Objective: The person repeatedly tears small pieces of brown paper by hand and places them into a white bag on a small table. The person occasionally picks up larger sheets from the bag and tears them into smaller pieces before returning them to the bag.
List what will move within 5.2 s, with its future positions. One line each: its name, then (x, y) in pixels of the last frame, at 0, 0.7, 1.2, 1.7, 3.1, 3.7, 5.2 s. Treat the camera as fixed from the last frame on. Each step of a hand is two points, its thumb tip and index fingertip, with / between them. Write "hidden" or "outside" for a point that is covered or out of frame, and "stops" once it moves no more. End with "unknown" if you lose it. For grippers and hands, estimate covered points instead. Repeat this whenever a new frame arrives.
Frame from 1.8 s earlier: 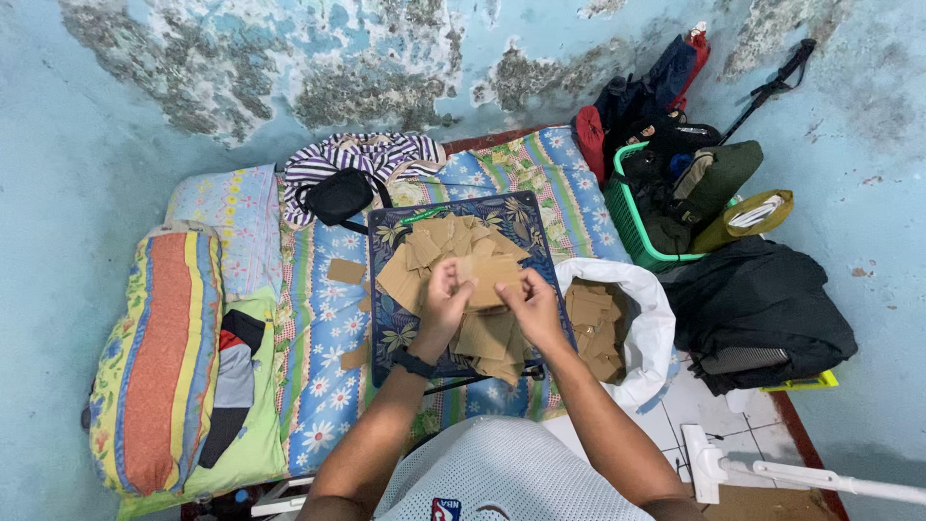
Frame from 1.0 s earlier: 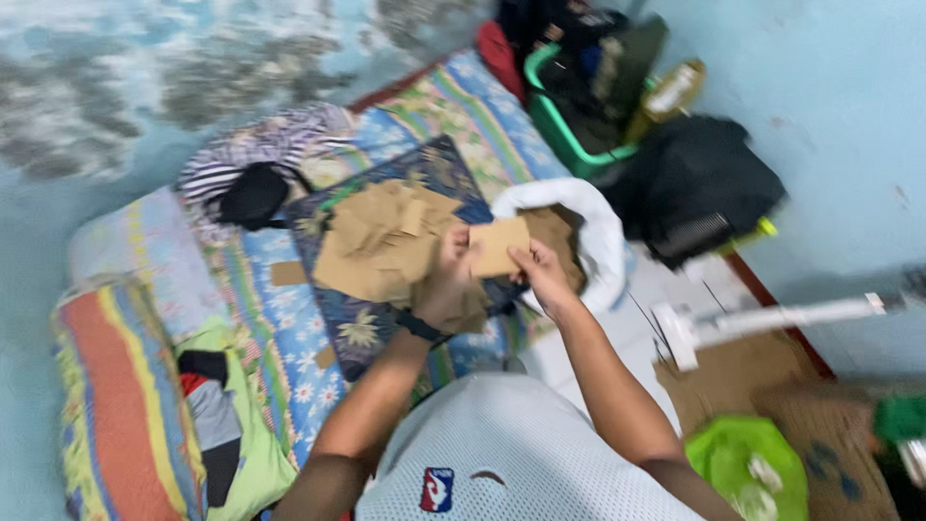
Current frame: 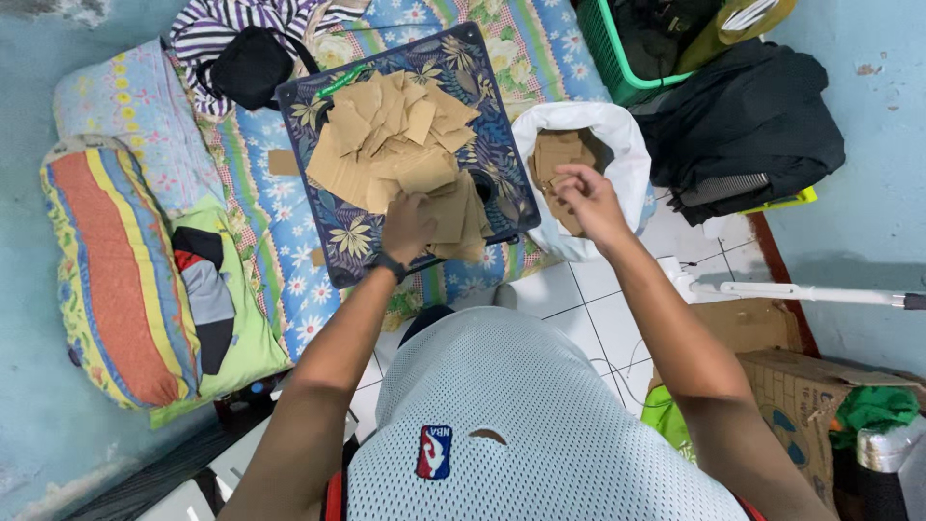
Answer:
square brown cardboard piece: hidden (440, 177) (424, 153) (467, 131) (467, 117) (441, 151) (616, 204)
left hand: (433, 222)/(424, 201) (426, 193)/(426, 160) (407, 148)/(407, 134) (437, 150)/(441, 128) (456, 158)/(411, 107) (432, 146)/(433, 127) (552, 188)/(537, 154)
right hand: (562, 190)/(556, 171) (511, 198)/(505, 185) (508, 184)/(504, 170) (476, 160)/(473, 146) (476, 145)/(485, 139) (460, 166)/(468, 153) (615, 224)/(604, 224)

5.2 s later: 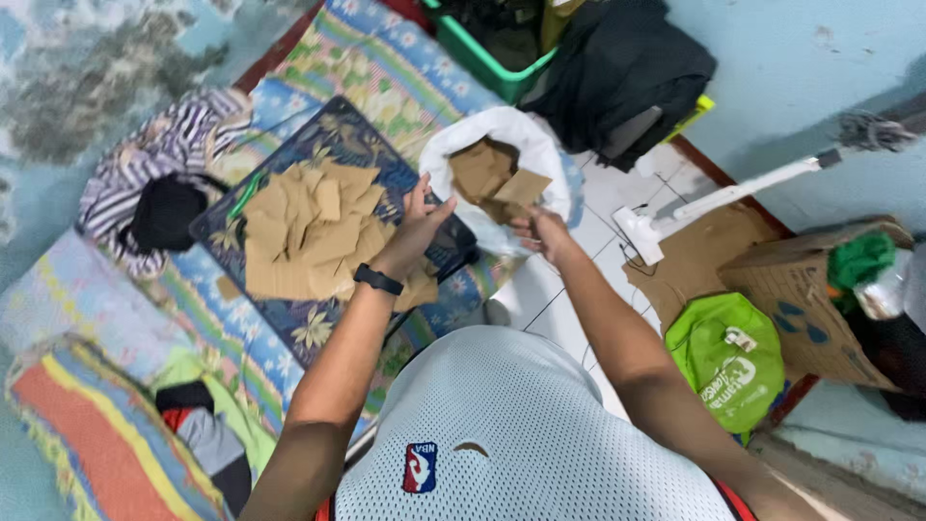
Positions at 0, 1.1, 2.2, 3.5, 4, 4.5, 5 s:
brown cardboard piece: hidden hidden (329, 204) (287, 244) (301, 215) (297, 239) (310, 229)
left hand: (448, 204)/(426, 180) (347, 245)/(343, 228) (311, 243)/(280, 227) (289, 247)/(295, 227) (314, 237)/(273, 222) (279, 243)/(275, 223) (284, 240)/(289, 223)
right hand: (528, 207)/(520, 212) (380, 216)/(373, 206) (343, 215)/(336, 205) (316, 263)/(304, 229) (321, 229)/(326, 222) (319, 243)/(321, 231) (332, 230)/(333, 224)

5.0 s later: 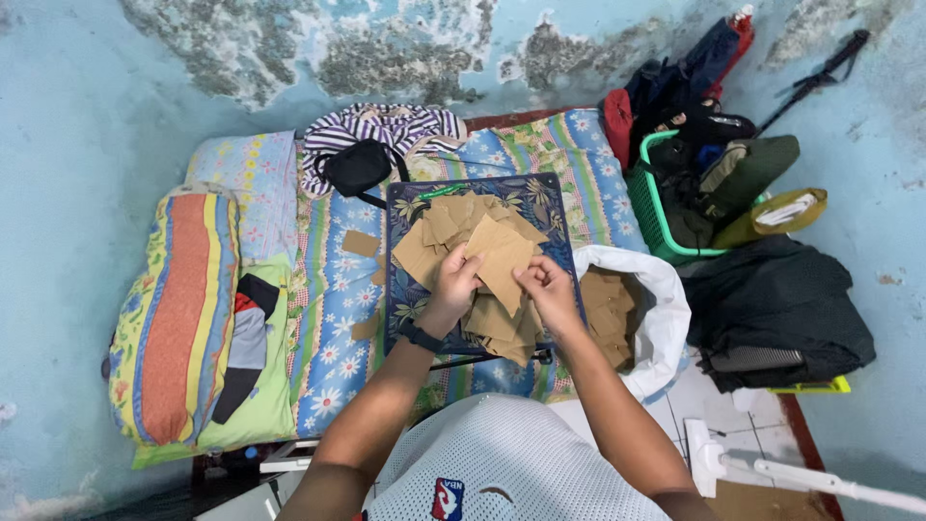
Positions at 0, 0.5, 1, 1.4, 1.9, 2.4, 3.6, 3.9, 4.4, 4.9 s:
brown cardboard piece: (501, 259) (610, 307) hidden hidden hidden hidden hidden hidden hidden hidden
narrow brown cardboard piece: hidden hidden hidden hidden hidden hidden (517, 250) (518, 237) (496, 243) (502, 247)
left hand: (479, 254)/(488, 244) (555, 273)/(560, 261) (557, 286)/(559, 285) (480, 299)/(468, 284) (472, 275)/(472, 263) (476, 265)/(480, 259) (504, 245)/(516, 238) (517, 261)/(494, 224) (499, 256)/(479, 221) (496, 261)/(505, 248)
right hand: (516, 271)/(518, 267) (608, 324)/(607, 320) (626, 339)/(626, 337) (582, 298)/(582, 288) (547, 267)/(545, 255) (560, 275)/(557, 266) (516, 275)/(532, 241) (521, 261)/(532, 250) (508, 277)/(513, 274) (507, 282)/(524, 264)

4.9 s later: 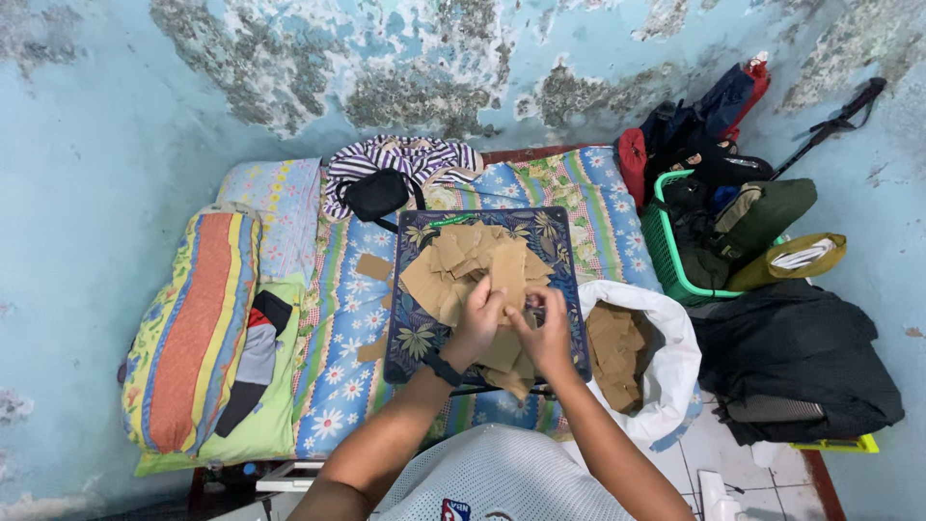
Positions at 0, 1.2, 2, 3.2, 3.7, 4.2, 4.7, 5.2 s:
narrow brown cardboard piece: (508, 276) (638, 359) hidden hidden hidden hidden hidden hidden
taped brown cardboard sheet: hidden hidden hidden (513, 325) (508, 283) (495, 277) (495, 279) (487, 282)
left hand: (501, 290)/(511, 278) (586, 308)/(596, 322) (496, 349)/(489, 317) (499, 305)/(506, 293) (483, 267)/(494, 262) (494, 251)/(493, 243) (496, 250)/(497, 251) (498, 245)/(497, 251)
right hand: (510, 311)/(528, 294) (618, 381)/(612, 382) (577, 339)/(586, 328) (553, 337)/(555, 332) (536, 279)/(542, 274) (510, 266)/(513, 258) (504, 257)/(507, 255) (502, 251)/(507, 249)

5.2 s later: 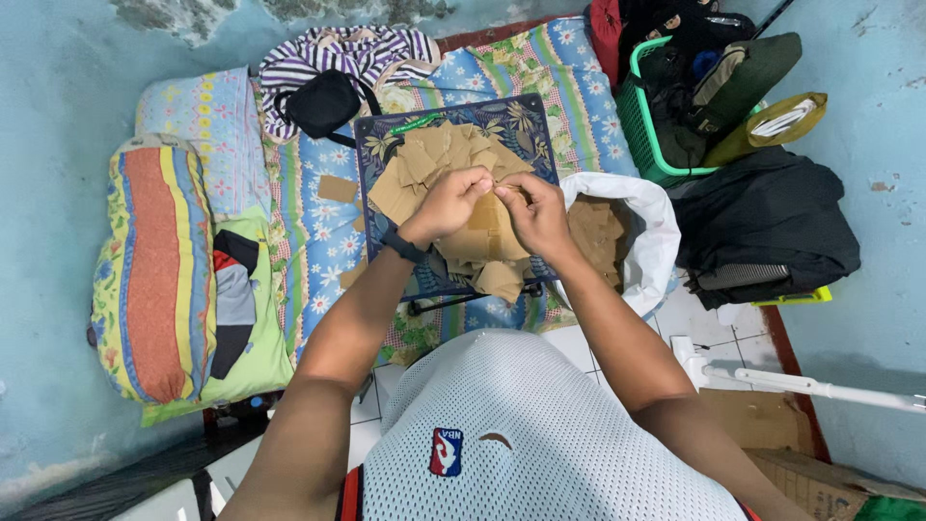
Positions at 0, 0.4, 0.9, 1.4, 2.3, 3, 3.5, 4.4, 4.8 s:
taped brown cardboard sheet: (483, 229) (483, 219) (475, 214) (480, 209) (470, 182) (470, 174) (469, 175) (473, 182) (523, 197)
corrugated cardboard strip: hidden hidden hidden hidden hidden (502, 197) (525, 175) (552, 195) (608, 242)
left hand: (491, 183)/(490, 190) (484, 180)/(483, 180) (489, 169)/(481, 177) (494, 166)/(491, 165) (465, 160)/(467, 158) (464, 155)/(467, 152) (470, 171)/(461, 150) (463, 177)/(464, 170) (512, 193)/(511, 187)
right hand: (498, 191)/(503, 187) (502, 201)/(506, 180) (506, 198)/(504, 186) (506, 198)/(512, 179) (507, 188)/(507, 177) (513, 201)/(506, 186) (509, 204)/(510, 187) (541, 214)/(545, 197) (592, 263)/(598, 255)

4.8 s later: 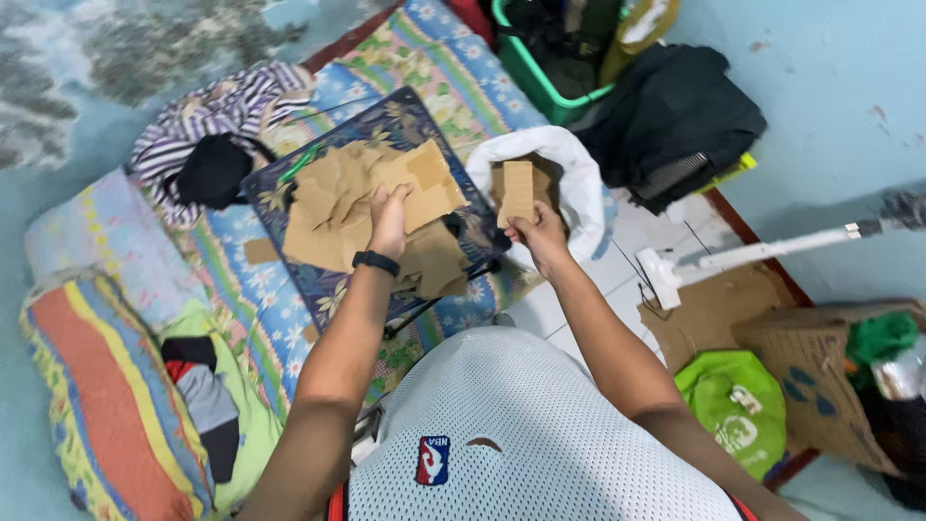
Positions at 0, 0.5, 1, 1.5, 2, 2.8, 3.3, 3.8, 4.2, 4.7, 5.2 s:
taped brown cardboard sheet: (420, 184) (449, 192) (408, 170) (392, 196) (382, 193) (401, 196) (388, 195) (432, 190) (522, 198) hidden hidden
left hand: (407, 184)/(405, 179) (436, 195)/(430, 185) (433, 203)/(377, 176) (383, 204)/(383, 193) (405, 208)/(403, 189) (384, 211)/(355, 185) (406, 209)/(418, 207) (409, 203)/(406, 184) (460, 198)/(445, 181) (436, 229)/(428, 217) (440, 265)/(433, 257)
right hand: (510, 217)/(513, 207) (537, 204)/(536, 197) (440, 195)/(435, 185) (421, 206)/(438, 157) (402, 244)/(395, 216) (429, 203)/(430, 207) (410, 253)/(407, 223) (461, 208)/(459, 206) (523, 216)/(520, 216) (535, 226)/(529, 227) (460, 244)/(474, 218)

